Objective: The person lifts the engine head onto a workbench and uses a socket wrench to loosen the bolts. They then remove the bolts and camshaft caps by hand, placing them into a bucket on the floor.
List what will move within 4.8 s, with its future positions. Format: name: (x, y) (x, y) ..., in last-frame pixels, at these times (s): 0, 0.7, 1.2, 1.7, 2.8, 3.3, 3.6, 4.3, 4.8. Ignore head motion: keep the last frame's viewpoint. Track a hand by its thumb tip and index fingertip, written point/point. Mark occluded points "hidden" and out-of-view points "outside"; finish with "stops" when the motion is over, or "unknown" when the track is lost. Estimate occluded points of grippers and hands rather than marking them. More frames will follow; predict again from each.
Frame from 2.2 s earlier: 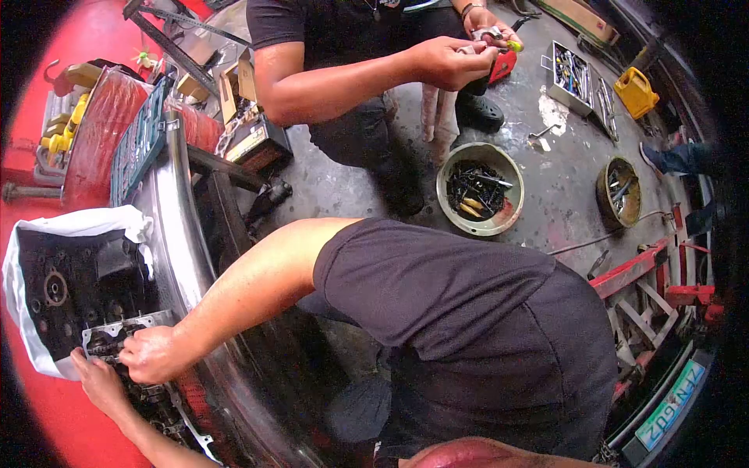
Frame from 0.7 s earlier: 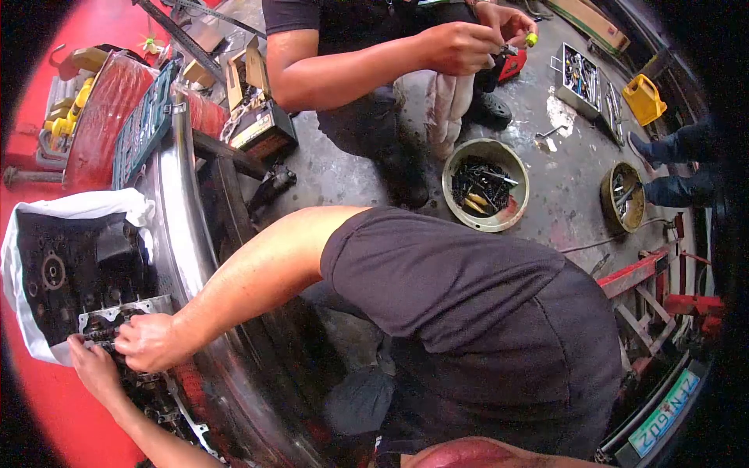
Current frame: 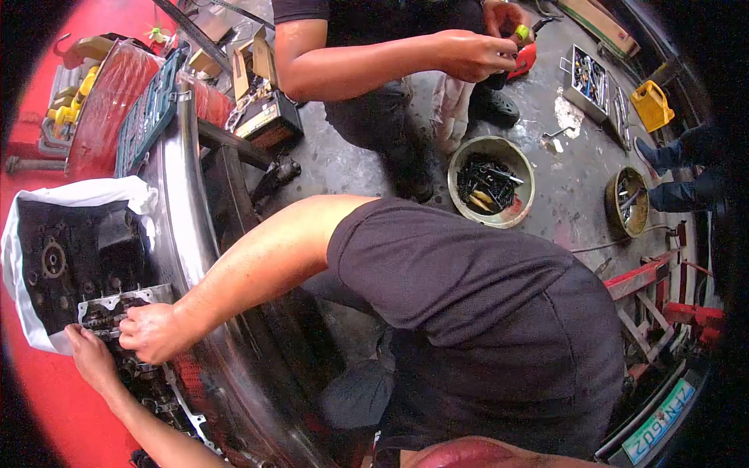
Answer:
left hand: (82, 329)/(77, 326) (85, 329)/(80, 331) (84, 332)/(78, 336) (88, 334)/(84, 342) (104, 334)/(103, 343) (101, 335)/(99, 340) (97, 329)/(97, 338) (105, 337)/(102, 342) (99, 331)/(101, 340)
right hand: (149, 353)/(145, 342) (149, 343)/(147, 339) (149, 339)/(140, 340) (147, 333)/(140, 331) (146, 339)/(137, 341) (125, 337)/(122, 326) (125, 339)/(121, 329) stops

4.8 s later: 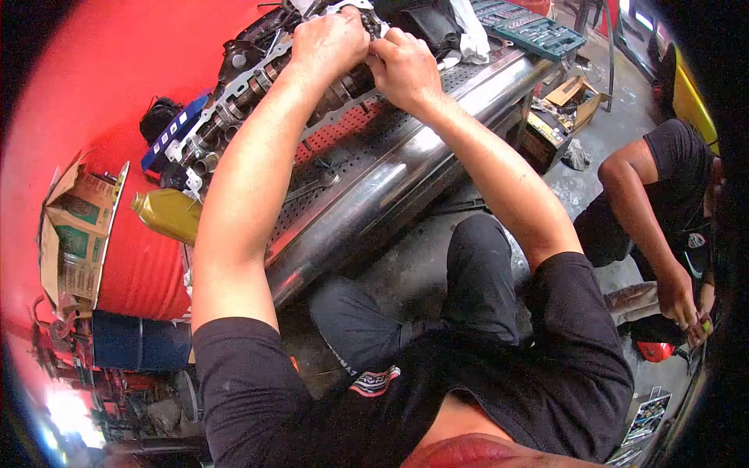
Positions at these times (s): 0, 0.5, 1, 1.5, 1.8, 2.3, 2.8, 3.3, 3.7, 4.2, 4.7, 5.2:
left hand: (361, 26)/(342, 28) (361, 28)/(342, 27) (361, 29)/(354, 19) (363, 33)/(349, 24) (369, 25)/(347, 23) (369, 18)/(341, 26) (338, 11)/(325, 15) (346, 4)/(331, 14) (326, 13)/(316, 18) (321, 182)/(311, 170) (344, 40)/(332, 26) (322, 52)/(321, 43)

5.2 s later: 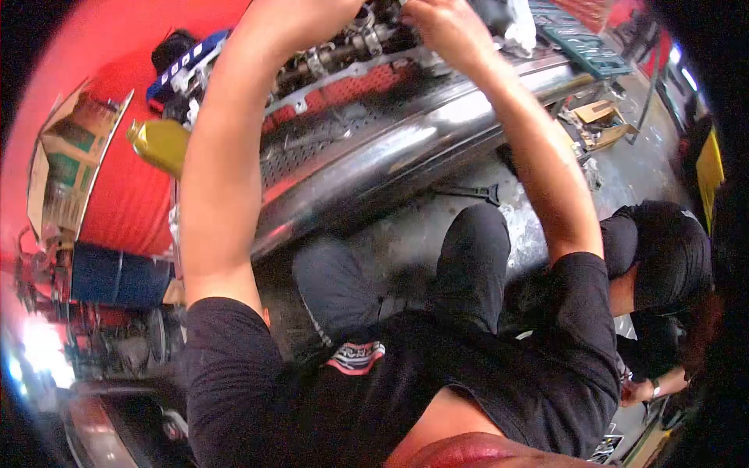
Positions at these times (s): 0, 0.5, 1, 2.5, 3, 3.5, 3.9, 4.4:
long silver camshaft cap: outside outside outside outside outside outside (401, 5) (403, 2)
left hand: outside (273, 145)/(270, 137) (266, 153)/(267, 141) (415, 13)/(405, 11) (350, 41)/(326, 43) (323, 62)/(308, 49) outside outside
right hand: (418, 24)/(411, 14) (416, 20)/(407, 16) (419, 24)/(414, 19) (381, 96)/(370, 82) (318, 139)/(313, 130) (406, 51)/(428, 44) (411, 53)/(434, 54) (415, 44)/(425, 46)

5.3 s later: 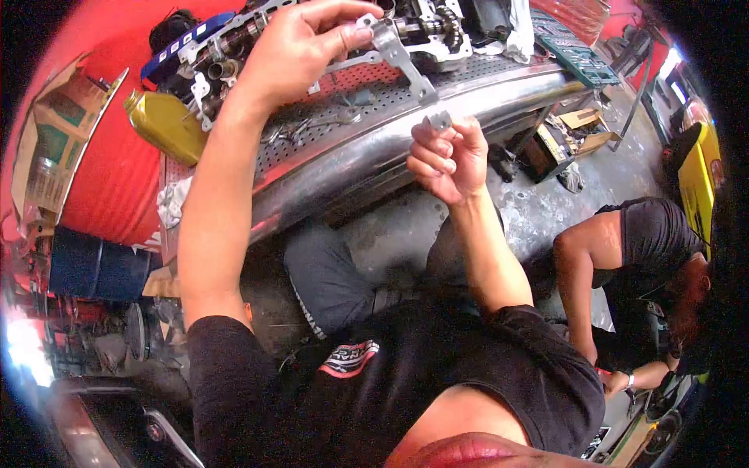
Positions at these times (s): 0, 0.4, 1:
long silver camshaft cap: (401, 61) (373, 147) (461, 235)
left hand: (370, 34)/(376, 16) (344, 106)/(353, 90) (202, 181)/(193, 167)
right hand: (456, 116)/(440, 127) (432, 135)/(379, 142) (481, 201)/(444, 195)

